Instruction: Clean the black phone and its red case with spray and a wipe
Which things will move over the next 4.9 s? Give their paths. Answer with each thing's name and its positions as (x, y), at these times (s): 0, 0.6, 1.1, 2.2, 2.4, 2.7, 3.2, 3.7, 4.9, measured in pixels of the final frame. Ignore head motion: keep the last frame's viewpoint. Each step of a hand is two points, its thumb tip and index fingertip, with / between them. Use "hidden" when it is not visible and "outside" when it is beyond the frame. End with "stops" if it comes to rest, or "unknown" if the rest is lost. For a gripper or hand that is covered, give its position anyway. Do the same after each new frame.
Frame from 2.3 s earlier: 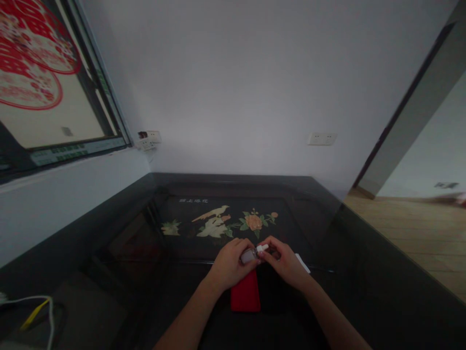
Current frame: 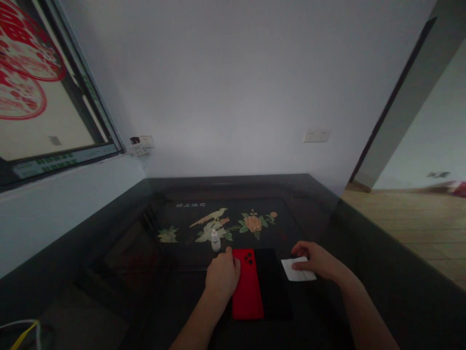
red phone case: (247, 283) (251, 275) (250, 270) (250, 270) (247, 274) (233, 277) (246, 279) (246, 269) (246, 267)
white wipe: (297, 269) (278, 236) (254, 268) (257, 291) (267, 279) (272, 240) (260, 240) (235, 305) (244, 280)
left hand: (235, 259)/(234, 260) (240, 244)/(238, 240) (239, 242)/(239, 234) (243, 244)/(244, 236) (241, 243)/(243, 238) (237, 234)/(255, 244) (241, 239)/(264, 251) (237, 238)/(258, 247) (238, 236)/(258, 245)
right hand: (295, 266)/(294, 256) (283, 232)/(282, 232) (255, 273)/(255, 271) (259, 294)/(261, 286) (268, 272)/(271, 269) (274, 235)/(274, 233) (269, 245)/(267, 245) (245, 317)/(238, 315) (250, 288)/(246, 288)

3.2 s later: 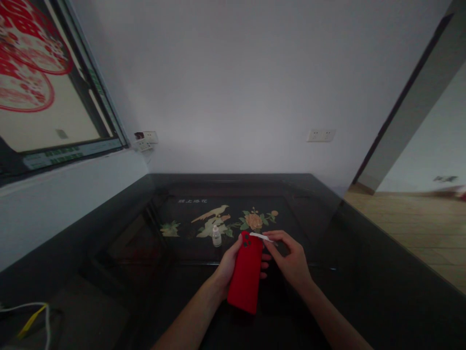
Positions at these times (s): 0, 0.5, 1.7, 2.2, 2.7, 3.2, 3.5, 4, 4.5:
red phone case: (246, 272) (246, 263) (246, 261) (237, 266) (242, 279) (243, 284) (247, 284) (248, 286) (245, 262)
white wipe: (260, 236) (234, 298) (244, 274) (267, 274) (277, 235) (275, 238) (273, 239) (274, 237) (283, 234)
left hand: (241, 235)/(264, 247) (237, 234)/(258, 244) (238, 232)/(258, 242) (242, 234)/(253, 241) (257, 253)/(246, 237) (247, 259)/(238, 240) (247, 256)/(238, 239) (249, 255)/(239, 245) (278, 258)/(255, 245)
right hand: (268, 242)/(267, 242) (243, 309)/(237, 307) (249, 283)/(245, 282) (270, 272)/(267, 256) (278, 231)/(279, 225) (276, 232)/(276, 227) (275, 233)/(274, 229) (276, 232)/(276, 229) (285, 228)/(286, 226)

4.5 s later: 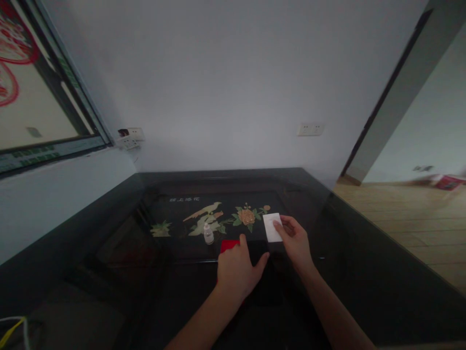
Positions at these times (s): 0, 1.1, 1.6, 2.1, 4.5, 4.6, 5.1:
black phone: (267, 283) (270, 275) (260, 265) (253, 262) hidden hidden (246, 256)
white wipe: (273, 227) (274, 227) (267, 233) (265, 234) (254, 231) (251, 238) (270, 311)
left hand: (268, 252)/(247, 240) (275, 259)/(255, 239) (268, 250)/(250, 235) (264, 251)/(249, 232) unknown
right hand: (275, 222)/(276, 220) (275, 222)/(276, 220) (267, 227)/(269, 228) (264, 230)/(268, 234) (262, 236)/(257, 233) (257, 242)/(252, 239) (268, 305)/(263, 292)

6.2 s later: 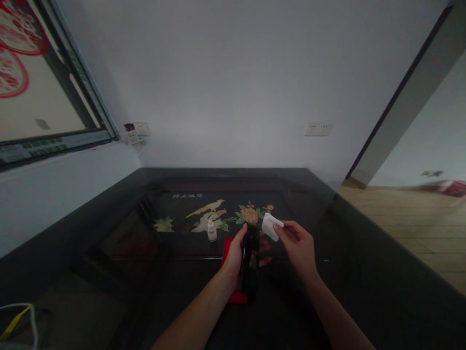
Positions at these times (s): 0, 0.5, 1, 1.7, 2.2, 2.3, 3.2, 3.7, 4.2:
white wipe: (272, 227) (257, 236) (262, 323) (261, 232) (256, 313) (261, 316) (265, 251) (272, 278) (272, 268)
left hand: (245, 226)/(262, 234) (248, 226)/(266, 236) (242, 223)/(260, 230) (247, 225)/(262, 234) (244, 223)/(259, 231) (244, 223)/(258, 230) (241, 224)/(251, 235) stops
right hand: (274, 227)/(277, 225) (262, 244)/(258, 241) (262, 314)/(254, 305) (266, 236)/(263, 234) (261, 312)/(251, 305) (266, 317)/(256, 307) (271, 258)/(262, 251) (287, 292)/(269, 281) (285, 285)/(272, 271)

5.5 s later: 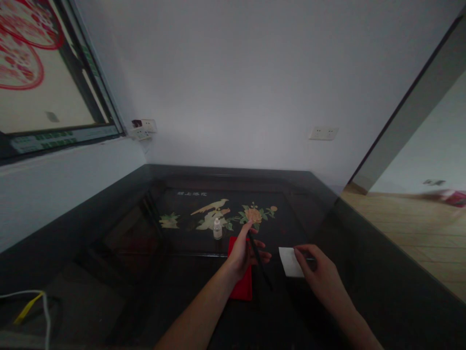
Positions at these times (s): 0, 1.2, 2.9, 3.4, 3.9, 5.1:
red phone case: (244, 283) (244, 283) (244, 283) (244, 283) (244, 283) (248, 257)
black phone: (260, 261) (265, 259) (265, 255) (265, 256) (260, 258) (263, 251)
right hand: (296, 251)/(295, 251) (268, 257)/(273, 270) (265, 250)/(276, 261) (264, 252)/(274, 262) (260, 256)/(269, 267) (265, 247)/(268, 261)

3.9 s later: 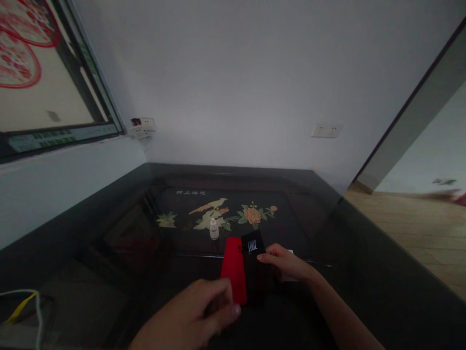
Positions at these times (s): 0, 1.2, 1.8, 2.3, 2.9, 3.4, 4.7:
red phone case: (234, 266) (247, 260) (241, 254) (249, 220) (238, 249) (237, 246) (249, 245)
black phone: (257, 261) (259, 253) (254, 251) (263, 245) (254, 248) (250, 248) (249, 245)
right hand: (256, 258)/(266, 270) (261, 249)/(265, 263) (256, 246)/(261, 260) (264, 236)/(269, 251) (260, 241)/(263, 256) (259, 242)/(268, 245) (260, 270)/(248, 254)

